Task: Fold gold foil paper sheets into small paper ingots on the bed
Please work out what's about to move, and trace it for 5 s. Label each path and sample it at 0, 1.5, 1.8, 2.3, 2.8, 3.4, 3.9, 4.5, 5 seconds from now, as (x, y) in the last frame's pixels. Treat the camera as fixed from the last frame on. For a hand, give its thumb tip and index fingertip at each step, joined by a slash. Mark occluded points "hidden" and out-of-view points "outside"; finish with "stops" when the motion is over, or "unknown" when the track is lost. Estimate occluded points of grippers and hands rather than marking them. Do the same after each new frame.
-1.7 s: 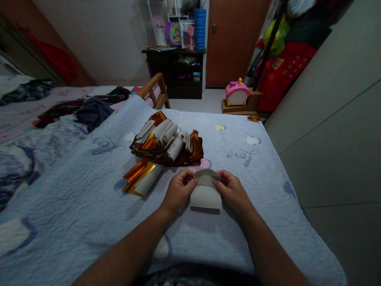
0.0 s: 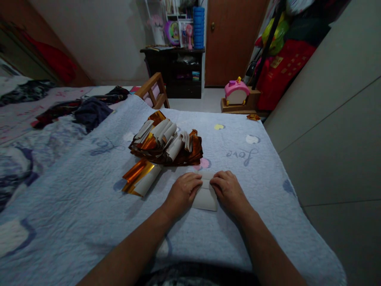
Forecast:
gold foil paper sheet with white backing: (205, 191) (204, 190) (205, 190) (205, 185) stops
left hand: (200, 186)/(206, 184) (198, 185)/(204, 186) (200, 187)/(204, 186) (198, 188)/(200, 191) (199, 188)/(201, 190) (198, 187)/(199, 189) (198, 187)/(199, 189) (197, 187)/(201, 186) (195, 186)/(199, 179)
right hand: (213, 184)/(209, 186) (215, 202)/(209, 193) (212, 197)/(209, 196) (213, 189)/(208, 191) (216, 189)/(214, 190) (217, 188)/(216, 185) (216, 188)/(217, 180) (214, 188)/(216, 182) (212, 188)/(215, 182)

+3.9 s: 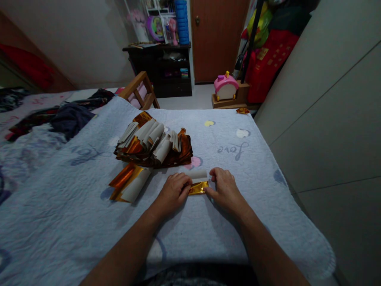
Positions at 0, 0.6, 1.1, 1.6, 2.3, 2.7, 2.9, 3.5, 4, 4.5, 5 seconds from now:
left hand: (189, 186)/(191, 189) (189, 187)/(193, 185) (186, 186)/(190, 179) (192, 189)/(184, 179) (189, 188)/(189, 189) (191, 187)/(187, 188) (193, 185)/(189, 181) (194, 184)/(194, 179) stops
right hand: (208, 186)/(209, 178) (207, 185)/(207, 180) (204, 186)/(207, 180) (205, 186)/(208, 180) (207, 185)/(205, 181) (206, 185)/(202, 179) (203, 184)/(202, 185) (202, 181)/(199, 186) stops

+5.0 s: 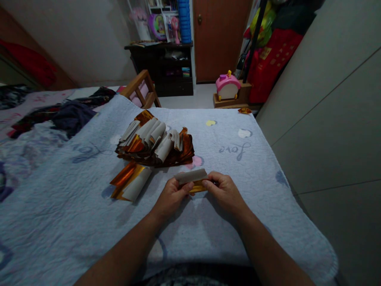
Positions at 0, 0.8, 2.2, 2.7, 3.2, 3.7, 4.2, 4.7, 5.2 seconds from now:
gold foil paper sheet with white backing: (193, 180) (197, 178) (197, 179) (198, 178) (198, 179) (199, 178) (198, 180) (199, 184) (200, 188)
left hand: (197, 183)/(196, 177) (191, 180)/(188, 186) (193, 187)/(196, 183) (191, 187)/(197, 183) (193, 194)/(196, 184) (193, 186)/(197, 185) (192, 186)/(193, 186) (197, 192)/(195, 184) (198, 188)/(193, 188)
right hand: (204, 182)/(200, 186) (207, 179)/(208, 184) (198, 184)/(204, 182) (207, 182)/(212, 176) (216, 182)/(214, 178) (209, 187)/(204, 182) (207, 184)/(207, 188) (205, 183)/(202, 183) (201, 186)/(202, 185)

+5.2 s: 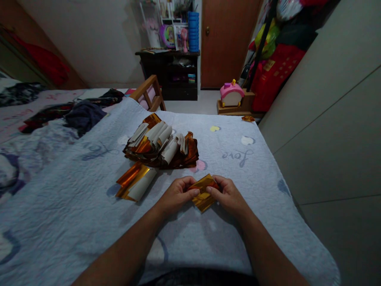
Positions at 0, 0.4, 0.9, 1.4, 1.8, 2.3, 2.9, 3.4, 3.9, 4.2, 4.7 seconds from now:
gold foil paper sheet with white backing: (204, 192) (204, 191) (205, 189) (198, 189) (198, 188) (198, 185) stops
left hand: (202, 192)/(197, 191) (203, 196)/(202, 193) (198, 189)/(200, 190) (190, 186)/(199, 185) (192, 189)/(198, 189) (197, 194)/(199, 192) (198, 194)/(195, 196) (196, 192)/(194, 194) stops
right hand: (205, 190)/(205, 189) (204, 192)/(209, 191) (206, 192)/(204, 191) (204, 193)/(200, 197) (203, 198)/(199, 200) (198, 198)/(196, 199) (203, 192)/(203, 196) (209, 192)/(205, 197) (203, 194)/(204, 197) stops

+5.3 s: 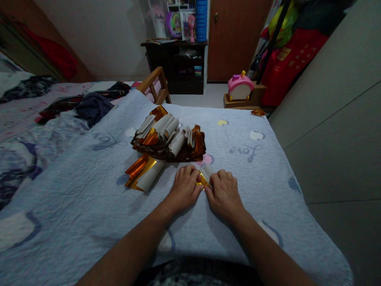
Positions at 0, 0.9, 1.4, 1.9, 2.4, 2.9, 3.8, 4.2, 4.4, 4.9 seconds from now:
gold foil paper sheet with white backing: (203, 178) (205, 179) (206, 178) (207, 175) (213, 174) (213, 177) (201, 173) (201, 171) (201, 171) (209, 178)
left hand: (202, 185)/(200, 182) (198, 186)/(201, 178) (200, 188)/(204, 163) (205, 186)/(192, 154) (206, 179)/(202, 168) (206, 178)/(205, 178) (201, 179)/(205, 170) (199, 179)/(206, 167) (199, 179)/(206, 167) (202, 178)/(205, 168)
right hand: (206, 186)/(210, 185) (219, 183)/(215, 176) (209, 187)/(210, 168) (209, 184)/(208, 180) (207, 179)/(203, 176) (209, 178)/(204, 182) (221, 175)/(207, 180) (219, 173)/(207, 175) (219, 173)/(208, 174) (227, 164)/(215, 166)

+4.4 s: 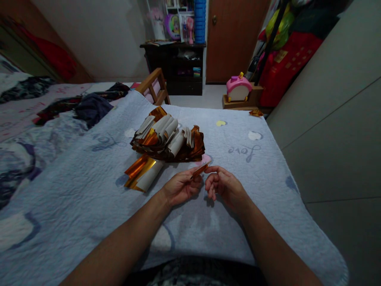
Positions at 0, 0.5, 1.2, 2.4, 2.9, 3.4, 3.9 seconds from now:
gold foil paper sheet with white backing: (200, 171) (208, 178) (213, 190) (209, 195) stops
left hand: (198, 179)/(205, 167) (201, 178)/(204, 168) (207, 184)/(203, 170) (206, 185)/(208, 185) stops
right hand: (217, 172)/(207, 173) (225, 163)/(214, 166) (214, 174)/(214, 169) (214, 180)/(212, 183) (216, 184)/(211, 188) (214, 185)/(211, 188) (214, 186)/(209, 189)

